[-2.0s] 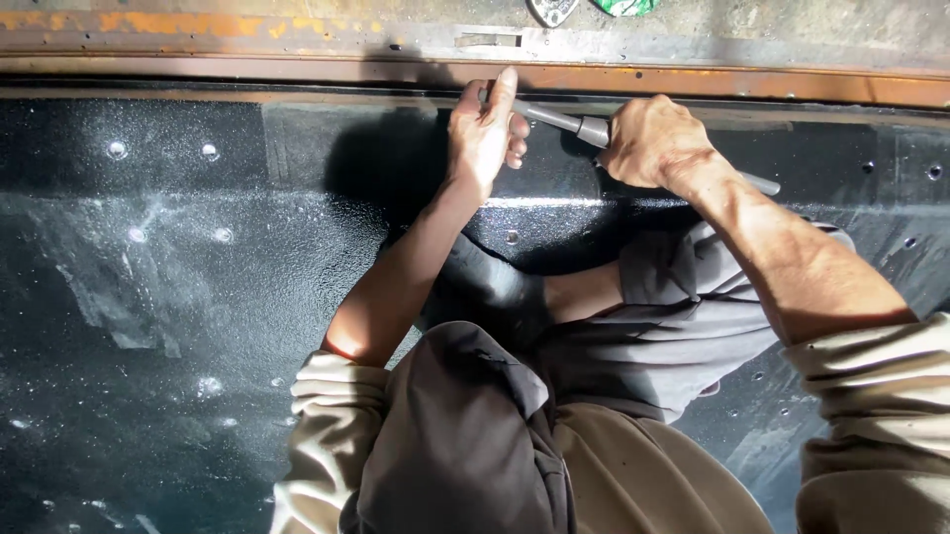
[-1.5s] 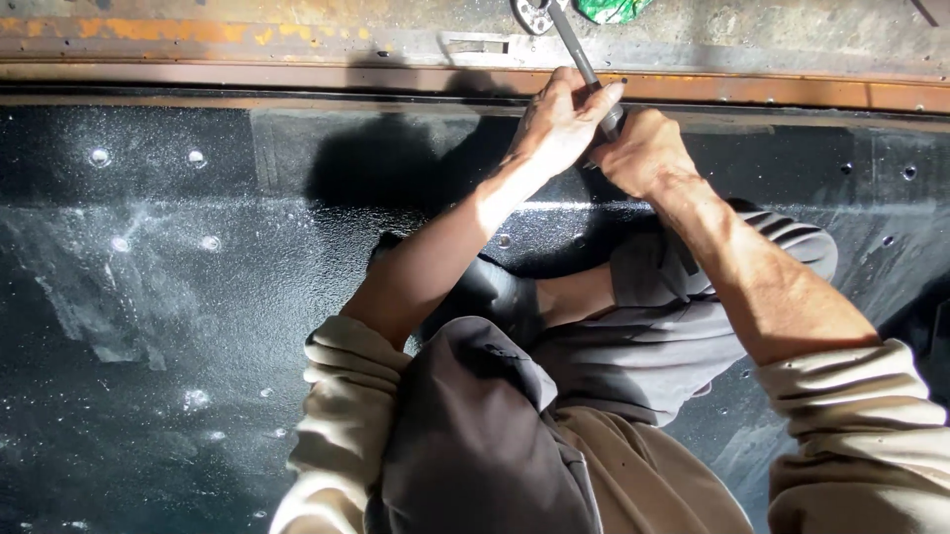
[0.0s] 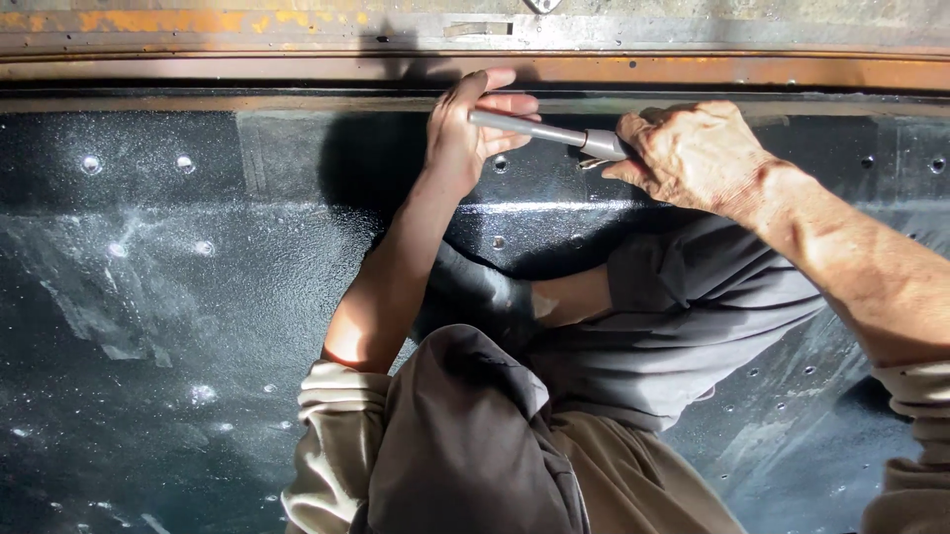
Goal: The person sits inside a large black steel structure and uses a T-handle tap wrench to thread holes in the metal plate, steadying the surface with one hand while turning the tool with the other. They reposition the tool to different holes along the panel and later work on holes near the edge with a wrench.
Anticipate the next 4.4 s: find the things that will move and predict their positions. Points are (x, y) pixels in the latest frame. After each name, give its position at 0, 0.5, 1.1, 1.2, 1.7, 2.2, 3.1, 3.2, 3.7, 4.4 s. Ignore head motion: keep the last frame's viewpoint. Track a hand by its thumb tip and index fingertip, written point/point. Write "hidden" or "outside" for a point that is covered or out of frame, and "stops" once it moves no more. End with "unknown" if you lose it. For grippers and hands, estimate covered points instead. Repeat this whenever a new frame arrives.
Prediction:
steel T-handle tap wrench: (631, 150) (610, 143) (607, 129) (604, 135) (640, 134) (638, 148) (619, 140) (620, 147) (593, 142) (607, 141)
left hand: (475, 71)/(511, 75) (598, 86)/(582, 77) (590, 91)/(614, 69) (585, 93)/(611, 63) (591, 152)/(593, 145) (533, 84)/(531, 110) (605, 74)/(585, 91) (610, 72)/(585, 95) (618, 132)/(620, 82) (582, 104)/(645, 67)
right hand: (609, 173)/(643, 141) (586, 151)/(633, 153) (616, 161)/(599, 141) (610, 157)/(592, 138) (642, 149)/(631, 130) (629, 164)/(633, 147) (598, 153)/(627, 144) (593, 155)/(625, 150) (705, 122)/(733, 52) (618, 215)/(612, 220)

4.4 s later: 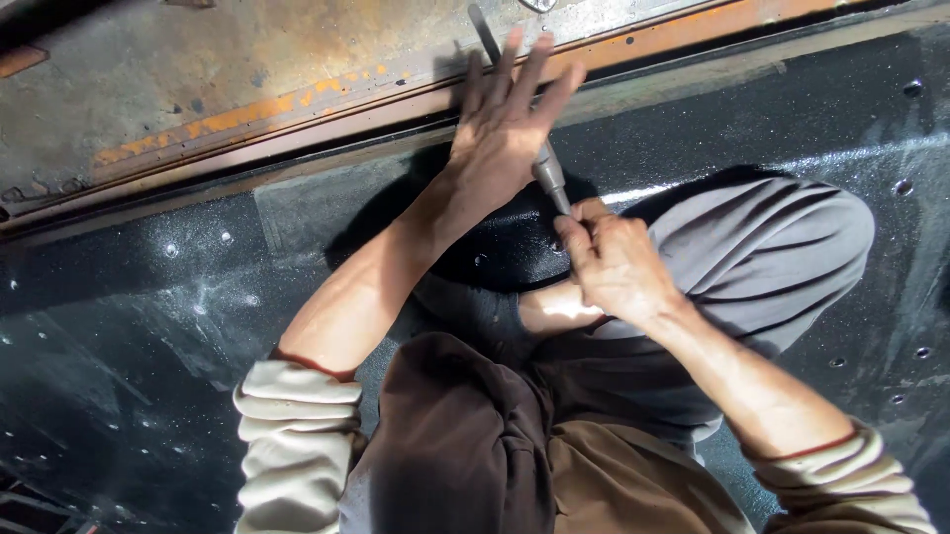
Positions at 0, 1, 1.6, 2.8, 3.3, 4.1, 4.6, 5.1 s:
steel T-handle tap wrench: (539, 153) (528, 136) (545, 133) (513, 151) (514, 147) (514, 141) (537, 161) (518, 131)
left hand: (514, 121)/(559, 73) (495, 127)/(528, 69) (347, 141)/(344, 132) (380, 167)/(364, 152) (381, 168)/(367, 152) (384, 166)/(362, 147) (386, 176)/(364, 157) (392, 168)/(374, 151)
right hand: (562, 223)/(567, 226) (519, 290)/(527, 244) outside/(627, 18) (557, 294)/(536, 232) (452, 86)/(460, 86) (522, 305)/(498, 271) (485, 44)/(484, 31) (666, 141)/(647, 120)

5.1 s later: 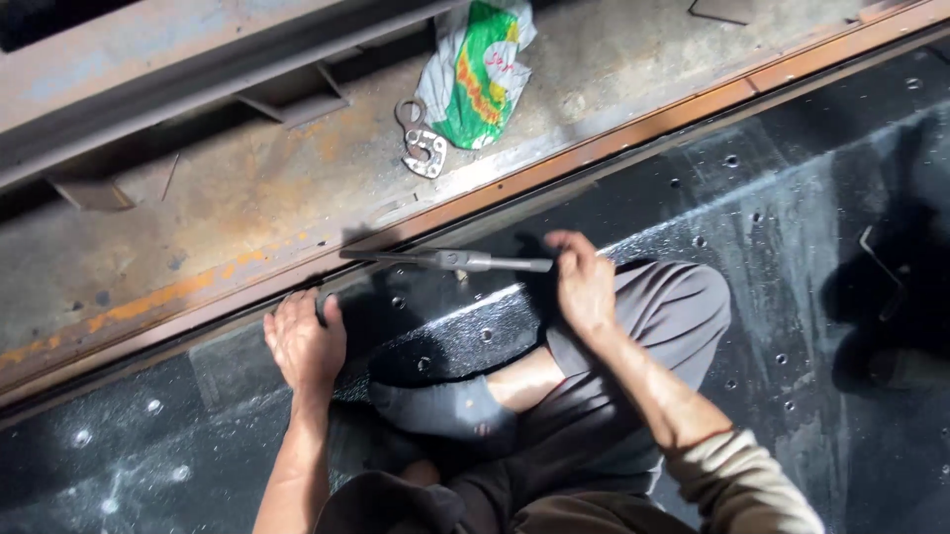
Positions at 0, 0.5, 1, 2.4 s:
steel T-handle tap wrench: (450, 260) (475, 262) (461, 280) (488, 282)
left hand: (333, 301)/(314, 288) (331, 306)/(313, 301) (359, 319)/(341, 317) (373, 303)/(370, 277)
right hand: (567, 256)/(549, 241) (489, 354)/(474, 337) (344, 317)/(353, 299) (339, 320)/(336, 290)

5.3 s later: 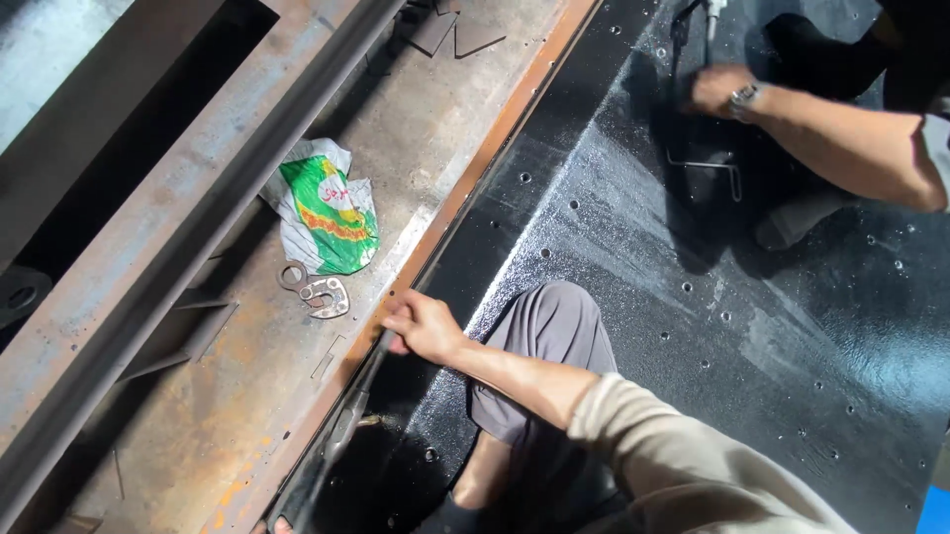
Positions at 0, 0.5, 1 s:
steel T-handle tap wrench: (346, 423) (358, 406) (361, 428)
right hand: (384, 322)/(389, 310) (381, 516)/(371, 512) (333, 346)/(327, 320)

